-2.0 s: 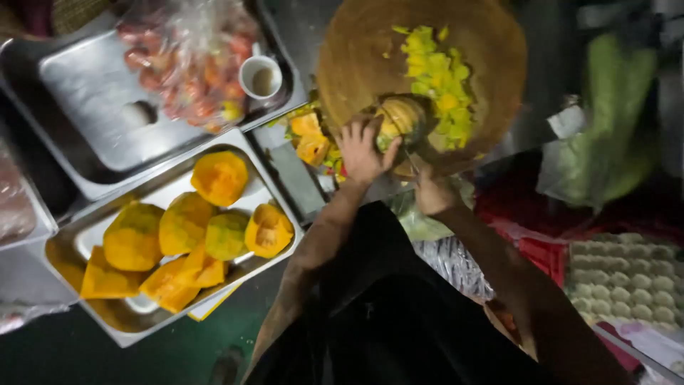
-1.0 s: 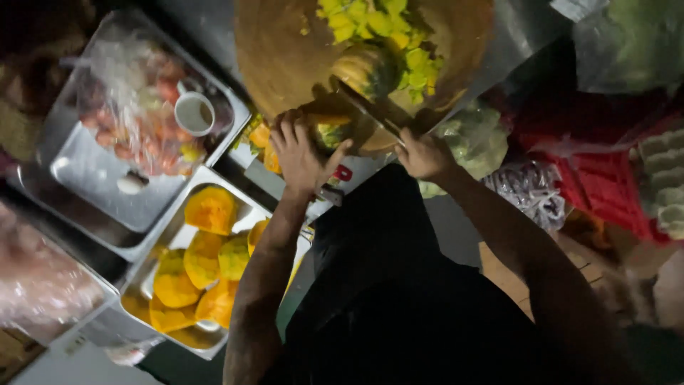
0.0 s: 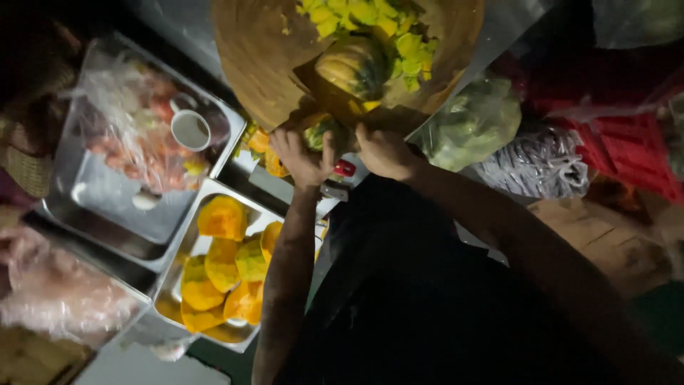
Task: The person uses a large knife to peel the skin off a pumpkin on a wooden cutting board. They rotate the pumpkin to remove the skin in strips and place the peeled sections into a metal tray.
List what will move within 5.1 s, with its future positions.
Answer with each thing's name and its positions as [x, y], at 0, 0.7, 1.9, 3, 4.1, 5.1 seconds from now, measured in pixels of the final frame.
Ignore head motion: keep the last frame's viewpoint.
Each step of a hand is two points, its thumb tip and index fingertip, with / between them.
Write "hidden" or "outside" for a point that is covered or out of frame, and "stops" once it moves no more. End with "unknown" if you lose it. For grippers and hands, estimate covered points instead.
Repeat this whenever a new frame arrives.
large cleaver knife: [329, 103] [335, 96] [327, 114] [327, 99] [329, 134] [315, 100]
green-skinned pumpkin piece: [321, 133] [311, 131] [311, 135] [281, 125] [313, 153] [301, 137]
left hand: [328, 135]/[308, 136] [313, 129]/[290, 127] [304, 129]/[280, 125] [246, 95]/[239, 101] [338, 158]/[289, 141] [324, 159]/[270, 126]
right hand: [361, 153]/[360, 129] [378, 136]/[374, 115] [372, 149]/[365, 124] [371, 126]/[372, 121] [382, 150]/[378, 139] [359, 128]/[363, 128]

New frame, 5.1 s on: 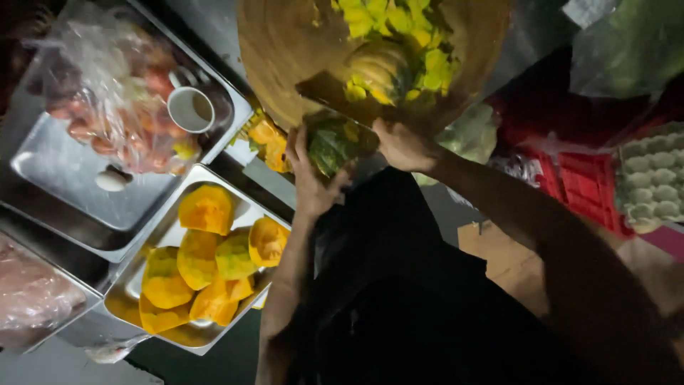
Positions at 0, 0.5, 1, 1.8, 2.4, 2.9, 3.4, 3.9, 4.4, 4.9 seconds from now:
large cleaver knife: [337, 108] [338, 108] [373, 129] [370, 111] [361, 109] [347, 105] [358, 117] [366, 120] [391, 105] [355, 127]
green-skinned pumpkin piece: [333, 145] [332, 143] [347, 141] [339, 145] [341, 142] [337, 142] [347, 142] [351, 159] [338, 148] [328, 150]
left hand: [354, 171]/[302, 130] [354, 175]/[301, 116] [365, 164]/[321, 115] [361, 174]/[312, 117] [358, 169]/[315, 132] [360, 170]/[312, 138] [354, 176]/[321, 131] [348, 168]/[336, 139] [358, 171]/[300, 134] [351, 171]/[306, 132]
right hand: [379, 142]/[380, 143] [376, 147]/[372, 130] [384, 161]/[385, 139] [405, 156]/[406, 138] [390, 148]/[402, 128] [385, 161]/[384, 147] [391, 166]/[391, 153] [388, 171]/[388, 154] [420, 141]/[421, 121] [394, 162]/[384, 144]

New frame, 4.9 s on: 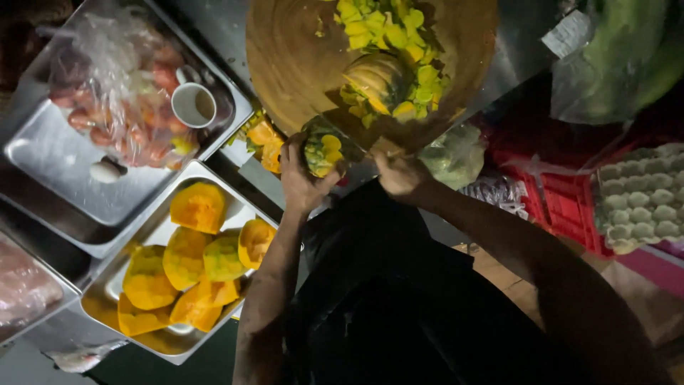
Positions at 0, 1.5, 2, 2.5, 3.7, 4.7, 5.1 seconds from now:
large cleaver knife: [348, 135] [333, 99] [342, 118] [328, 89] [343, 120] [308, 101] [332, 111]
green-skinned pumpkin piece: [323, 151] [321, 135] [326, 131] [329, 129] [313, 136] [311, 134] [311, 127]
left hand: [343, 171]/[303, 133] [342, 149]/[295, 119] [339, 150]/[298, 117] [335, 130]/[310, 113] [328, 159]/[292, 113] [325, 157]/[295, 111] [331, 158]/[289, 114]
right hand: [384, 171]/[375, 152] [361, 144]/[371, 133] [385, 161]/[382, 139] [366, 136]/[367, 125] [366, 165]/[367, 146] [332, 148]/[342, 145] [357, 167]/[361, 152]

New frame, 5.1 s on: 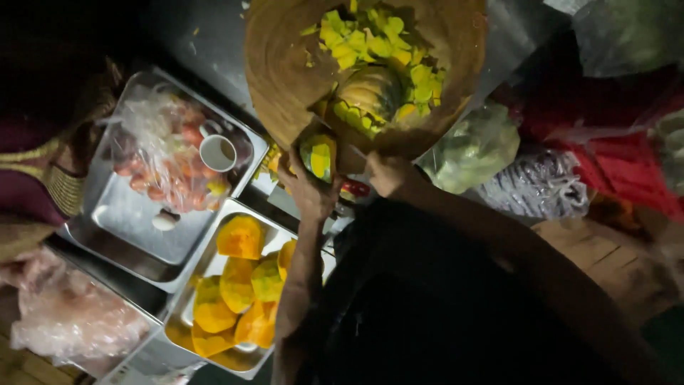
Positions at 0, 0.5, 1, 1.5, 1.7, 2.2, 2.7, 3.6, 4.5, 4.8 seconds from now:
large cleaver knife: [338, 133] [362, 140] [326, 125] [343, 143] [326, 123] [353, 154] [336, 131] [352, 152] [335, 135] [341, 121]
green-skinned pumpkin piece: [317, 154] [338, 162] [336, 161] [331, 161] [334, 163] [332, 166] [334, 167] [339, 166] [338, 169] [328, 152]
left hand: [342, 178]/[296, 147] [356, 184]/[309, 152] [359, 181]/[317, 159] [348, 175]/[312, 147] [346, 180]/[311, 146] [349, 177]/[311, 172] [352, 175]/[306, 158] [350, 173]/[313, 160] [352, 173]/[313, 159] [344, 167]/[305, 140]
right hand: [372, 179]/[373, 164] [404, 174]/[393, 158] [368, 161]/[363, 147] [388, 173]/[381, 153] [368, 154]/[363, 140] [386, 192]/[379, 167] [368, 167]/[363, 150] [390, 199]/[382, 179] [369, 179]/[373, 174] [375, 155]/[379, 146]

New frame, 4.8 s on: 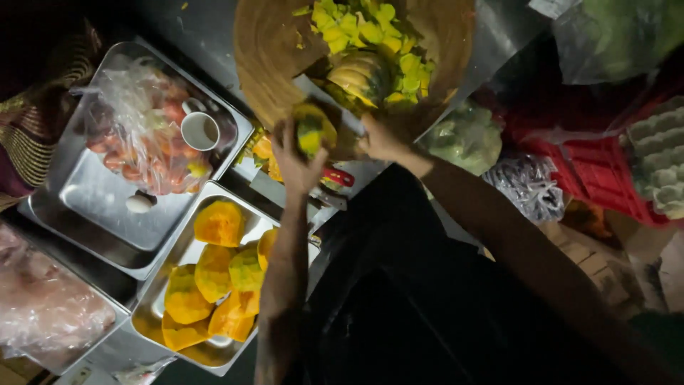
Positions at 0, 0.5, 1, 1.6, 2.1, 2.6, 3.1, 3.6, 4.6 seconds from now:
large cleaver knife: [328, 104] [336, 97] [351, 110] [355, 112] [322, 110] [344, 140] [335, 117] [302, 105] [331, 76]
green-skinned pumpkin piece: [313, 129] [316, 144] [315, 123] [320, 134] [318, 135] [317, 139] [312, 148] [313, 143] [302, 107]
ribbed orange-green pumpkin piece: [360, 77] [360, 77] [360, 77] [360, 77] [360, 77] [360, 77] [360, 77] [360, 77] [373, 59]
left hand: [329, 145]/[290, 116] [340, 165]/[287, 146] [343, 143]/[300, 97] [348, 148]/[300, 112] [349, 152]/[294, 128] [341, 161]/[288, 131] [329, 162]/[287, 128] [334, 162]/[281, 132] [309, 126]/[283, 84]
right hand: [361, 140]/[365, 131] [370, 137]/[369, 125] [391, 144]/[387, 130] [413, 143]/[403, 127] [359, 150]/[360, 140] [404, 165]/[393, 153] [381, 140]/[368, 130] [329, 124]/[351, 129] [371, 106]/[372, 94]

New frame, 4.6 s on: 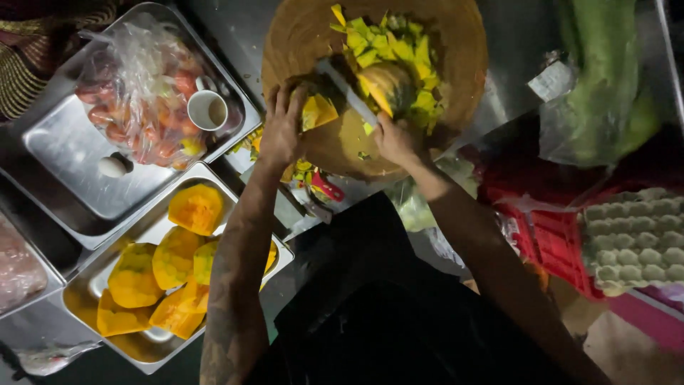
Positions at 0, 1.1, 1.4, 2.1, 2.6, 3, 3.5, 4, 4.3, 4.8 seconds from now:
large cleaver knife: [345, 91] [358, 123] [320, 137] [326, 126] [315, 100] [313, 91] [317, 118] [337, 124] [329, 103] [345, 139]
green-skinned pumpkin piece: [315, 111] [321, 130] [311, 143] [315, 134] [319, 122] [325, 122] [321, 127] [321, 138] [325, 137] [327, 139]
left hand: [317, 131]/[303, 85] [342, 141]/[306, 120] [338, 148]/[311, 133] [338, 143]/[306, 126] [337, 142]/[303, 111] [339, 141]/[307, 110] [340, 141]/[308, 112] [337, 148]/[304, 123] [337, 147]/[307, 127] [331, 144]/[309, 125]
right hand: [375, 128]/[378, 118] [396, 163]/[389, 148] [371, 161]/[380, 147] [374, 153]/[371, 146] [357, 148]/[353, 128] [355, 144]/[351, 127] [354, 158]/[357, 135] [369, 141]/[374, 163] [354, 144]/[360, 148] [378, 181]/[373, 158]

